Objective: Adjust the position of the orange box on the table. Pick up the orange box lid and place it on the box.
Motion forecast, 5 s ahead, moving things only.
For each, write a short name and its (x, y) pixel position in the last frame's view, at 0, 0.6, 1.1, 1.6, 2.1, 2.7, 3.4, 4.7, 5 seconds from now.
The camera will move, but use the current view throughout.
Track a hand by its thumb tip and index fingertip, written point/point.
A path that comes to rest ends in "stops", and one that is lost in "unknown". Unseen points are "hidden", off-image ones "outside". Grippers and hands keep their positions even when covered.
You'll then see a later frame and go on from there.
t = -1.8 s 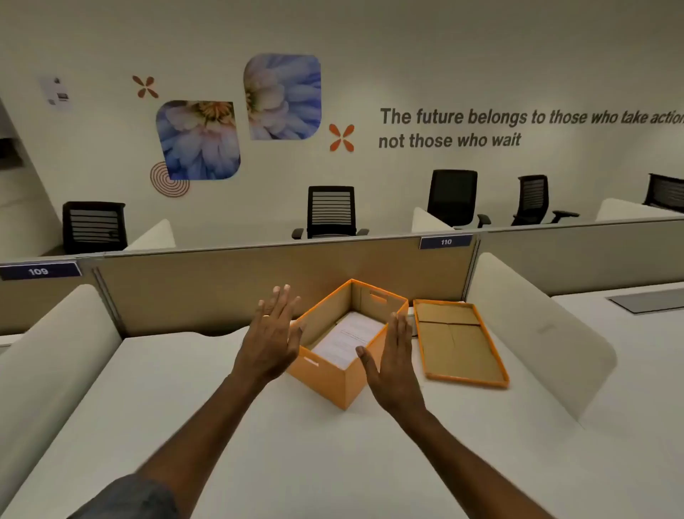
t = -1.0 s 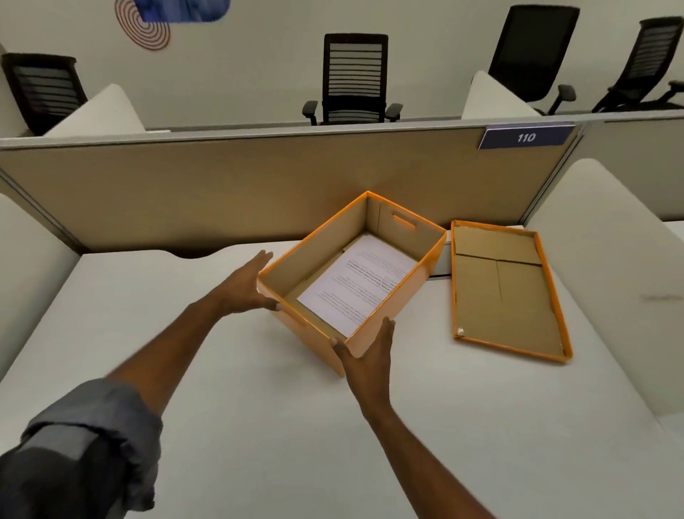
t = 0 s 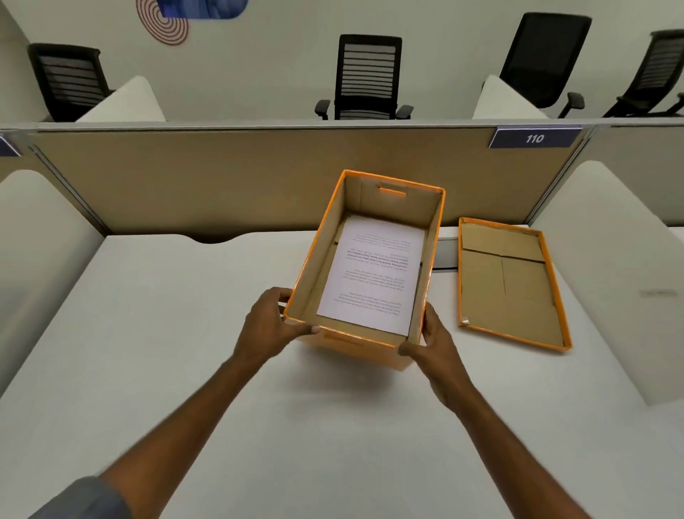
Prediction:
orange cardboard box: (368, 270) (350, 354) (333, 359) stops
orange box lid: (510, 282) (510, 282) (510, 282) (510, 282) (510, 282) (513, 283) (510, 318) (455, 301) (465, 286)
left hand: (321, 328)/(295, 296) (315, 448)/(275, 408) (340, 474)/(284, 414) (541, 429)/(496, 359) (533, 344)/(493, 302) (500, 329)/(477, 310) (509, 392)/(488, 365) (462, 414)/(505, 381) (504, 406)/(513, 361)
right hand: (401, 355)/(407, 300) (404, 454)/(404, 388) (419, 456)/(455, 397) (553, 398)/(587, 361) (583, 348)/(613, 319) (557, 348)/(570, 317) (577, 392)/(583, 345) (615, 418)/(579, 373) (508, 394)/(476, 366)

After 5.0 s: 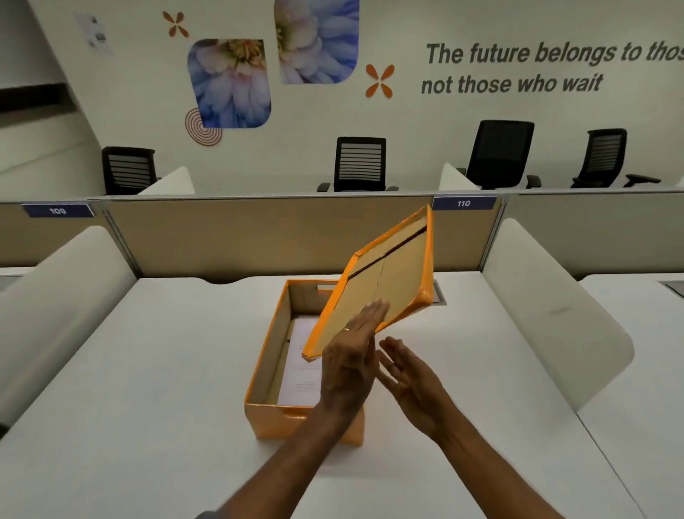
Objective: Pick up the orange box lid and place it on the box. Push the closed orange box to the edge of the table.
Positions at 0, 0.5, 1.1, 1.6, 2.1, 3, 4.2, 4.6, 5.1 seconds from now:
orange cardboard box: (297, 369) (297, 369) (297, 369) (297, 369) (297, 369) hidden (304, 437) (266, 419) (173, 376)
orange box lid: (376, 280) (341, 277) (317, 332) (314, 339) (317, 344) (320, 365) (309, 345) (260, 327) (163, 288)
left hand: (380, 335)/(380, 304) (303, 302)/(264, 283) (259, 377)/(253, 372) (253, 384)/(249, 373) (252, 362)/(248, 358) (310, 286)/(298, 277) (259, 388)/(255, 383) (205, 386)/(200, 377) (93, 337)/(88, 331)
right hand: (398, 343)/(389, 338) (370, 344)/(379, 324) (349, 369)/(364, 341) (344, 384)/(358, 359) (353, 363)/(367, 356) (362, 277)/(361, 282) (348, 404)/(345, 404) (307, 384)/(307, 375) (200, 334)/(205, 327)

